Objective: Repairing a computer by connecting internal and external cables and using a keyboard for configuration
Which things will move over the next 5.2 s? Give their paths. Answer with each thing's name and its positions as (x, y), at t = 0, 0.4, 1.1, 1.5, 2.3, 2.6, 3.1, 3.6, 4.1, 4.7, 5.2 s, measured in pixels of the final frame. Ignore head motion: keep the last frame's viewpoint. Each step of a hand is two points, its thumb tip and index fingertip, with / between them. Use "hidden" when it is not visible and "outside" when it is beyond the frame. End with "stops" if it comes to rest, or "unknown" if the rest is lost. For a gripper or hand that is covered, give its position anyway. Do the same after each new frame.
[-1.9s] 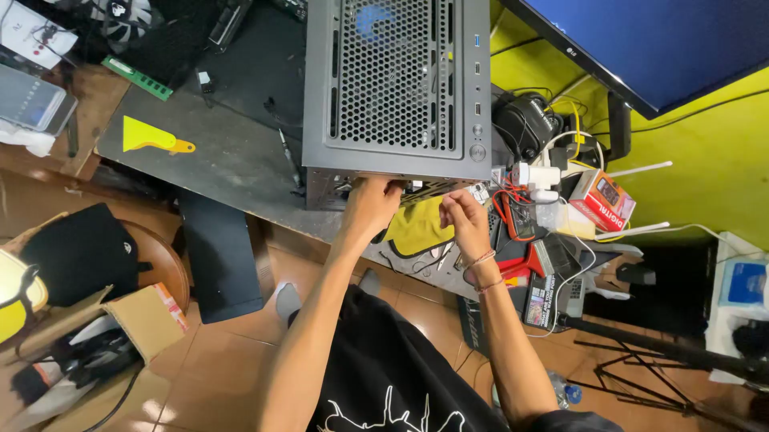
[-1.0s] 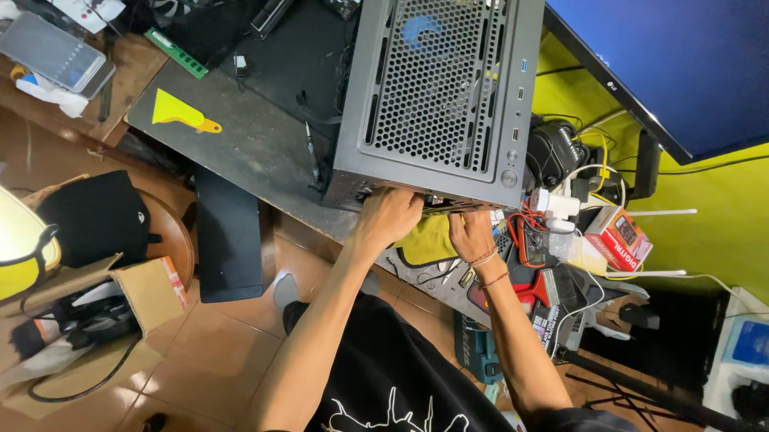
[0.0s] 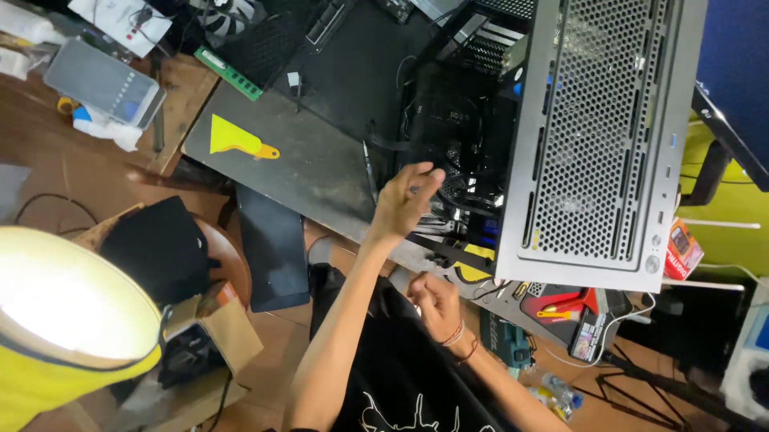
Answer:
left hand: (441, 178)/(434, 167) (437, 180)/(456, 163) (486, 176)/(508, 165) (491, 167)/(510, 156) (502, 159)/(514, 135) (492, 169)/(525, 128) (519, 156)/(526, 137) (524, 165)/(535, 129) (517, 152)/(538, 127) (507, 150)/(516, 132) (513, 146)/(521, 132)
right hand: (415, 283)/(411, 299) (366, 261)/(367, 278) (371, 210)/(372, 205) (378, 201)/(380, 194) (374, 192)/(376, 188) (372, 194)/(373, 190) (353, 239)/(348, 228) (588, 191)/(619, 93) (554, 176)/(593, 71) (562, 175)/(601, 63) (564, 172)/(601, 58)

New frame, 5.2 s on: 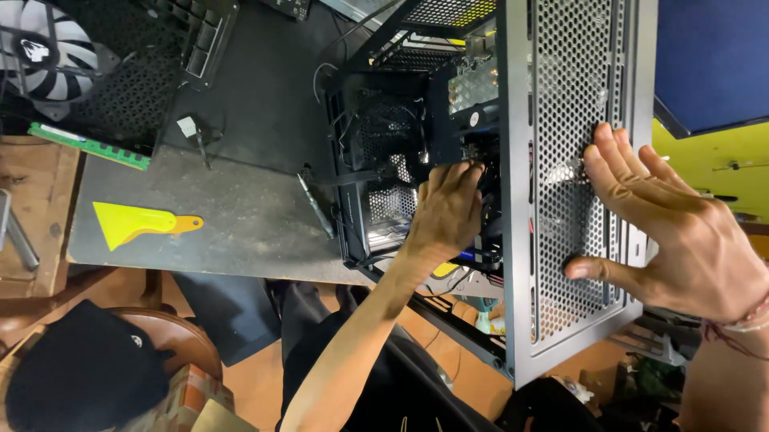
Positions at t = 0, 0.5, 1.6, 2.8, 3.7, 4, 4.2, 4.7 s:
black keyboard: (202, 36) (202, 36) (202, 36) (202, 36) outside outside outside outside
black mesh front panel with two fans: (78, 66) (78, 66) (78, 66) (78, 66) outside outside outside outside
left hand: (478, 191)/(482, 170) (485, 200)/(497, 192) (507, 222)/(514, 217) (160, 0)/outside (172, 44)/(160, 1) (81, 20)/outside (18, 87)/outside (7, 87)/outside
right hand: (568, 277)/(590, 151) (575, 282)/(605, 155) (592, 299)/(623, 178) outside outside outside (107, 5)/outside (143, 41)/(133, 14)

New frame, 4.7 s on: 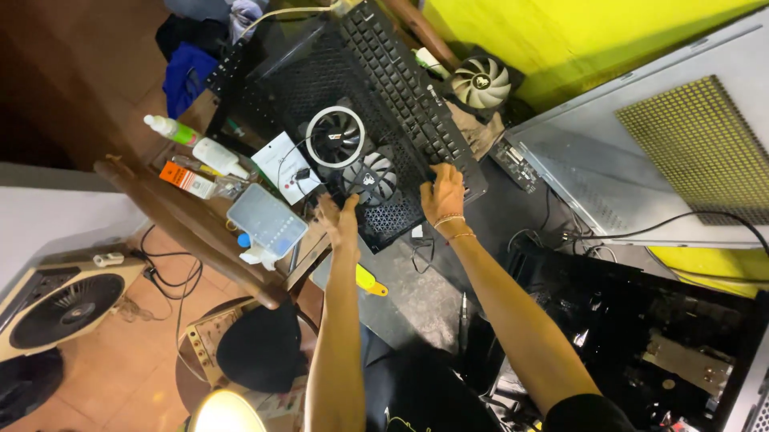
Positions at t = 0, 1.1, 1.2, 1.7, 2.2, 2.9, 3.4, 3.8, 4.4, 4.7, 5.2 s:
black mesh front panel with two fans: (336, 130) (312, 154) (311, 154) (316, 164) stops
grey vented metal side panel: (673, 150) (673, 150) (673, 150) (673, 150) (673, 150) (673, 150) (673, 150) (708, 161) (728, 177) (745, 179) (733, 177)
thin blue USB cable: hidden hidden hidden hidden hidden (487, 153) (503, 154) (510, 134) (497, 152) (508, 158) (524, 185)
left hand: (358, 198)/(330, 193) (324, 233)/(303, 225) (324, 235)/(302, 225) (342, 237)/(329, 226) (378, 208)/(375, 197) (488, 160)/(489, 144) (517, 148)/(508, 142) (506, 143)/(509, 133) (501, 172)/(498, 160) (504, 182)/(505, 178) (540, 197)/(518, 201)
right hand: (427, 185)/(432, 171) (403, 206)/(411, 201) (403, 209)/(409, 203) (402, 215)/(409, 208) (469, 193)/(472, 188) (488, 150)/(496, 147) (513, 158)/(502, 161) (523, 124)/(527, 148) (575, 126)/(568, 139) (588, 127)/(577, 144) (580, 122)/(572, 139)

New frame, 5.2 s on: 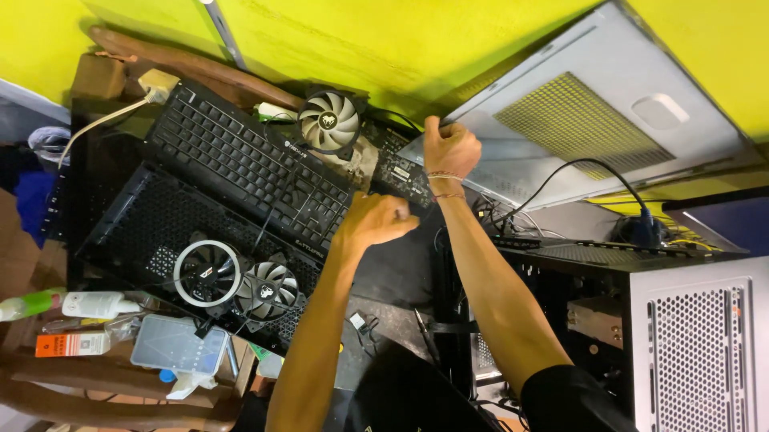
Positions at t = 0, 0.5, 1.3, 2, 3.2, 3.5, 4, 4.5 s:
grey vented metal side panel: (579, 122) (562, 123) (561, 130) stops
thin blue USB cable: (402, 214) (396, 204) (384, 236) (398, 222) (373, 184) (345, 228) (376, 222) (330, 206)
left hand: (419, 221)/(405, 228) (382, 189)/(375, 193) (409, 236)/(376, 228) (427, 236)/(426, 226) (361, 177)/(362, 172) (274, 191)/(282, 187) (384, 214)/(393, 208) (397, 212)/(408, 215)
right hand: (433, 122)/(435, 138) (409, 134)/(409, 154) (367, 212)/(376, 235) (439, 249)/(446, 242) (453, 245)/(451, 242) (442, 205)/(463, 211) (381, 192)/(393, 200) (385, 202)/(382, 187)

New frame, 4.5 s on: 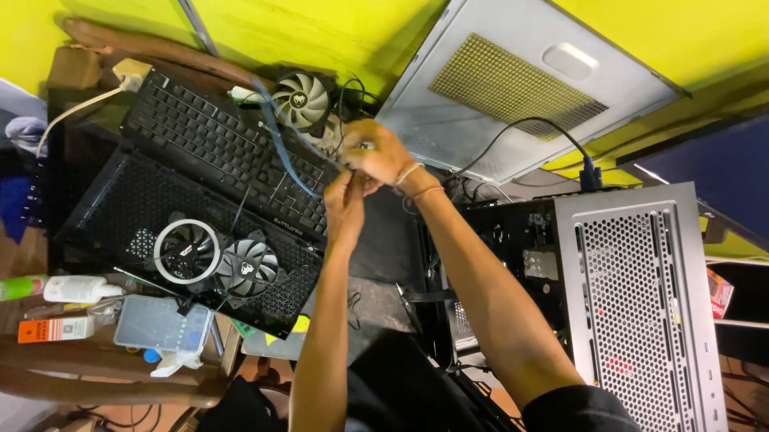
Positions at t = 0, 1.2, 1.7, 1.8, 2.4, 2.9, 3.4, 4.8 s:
thin blue USB cable: (294, 168) (344, 162) (324, 157) (324, 169) (368, 186) (329, 166) (336, 161) (288, 180)
left hand: (362, 174)/(372, 177) (434, 211)/(445, 213) (421, 220)/(422, 220) (414, 216)/(415, 215) (412, 182)/(409, 184) (380, 181)/(373, 185) (349, 172)/(355, 175) (279, 158)/(295, 152)
right hand: (344, 159)/(344, 148) (400, 164)/(401, 165) (366, 164)/(370, 167) (369, 172)/(373, 175) (312, 140)/(328, 117) (382, 211)/(379, 209) (380, 189)/(372, 191) (384, 177)/(369, 198)

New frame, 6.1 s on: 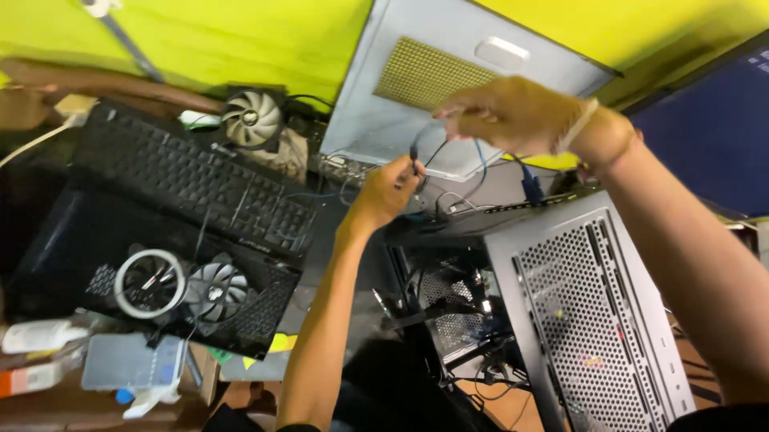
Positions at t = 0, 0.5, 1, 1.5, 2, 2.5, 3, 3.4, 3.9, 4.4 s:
thin blue USB cable: (423, 142) (439, 180) (420, 185) (418, 174) (435, 171) (439, 174) (440, 163) (449, 162) stops
left hand: (415, 177)/(421, 175) (473, 174)/(474, 169) (471, 169)/(472, 165) (486, 169)/(478, 161) (499, 170)/(493, 163) (502, 173)/(497, 168) (509, 164)/(503, 159) (516, 160)/(511, 158) stops
right hand: (446, 127)/(435, 112) (573, 140)/(552, 114) (551, 130)/(527, 143) (568, 115)/(542, 132) stops

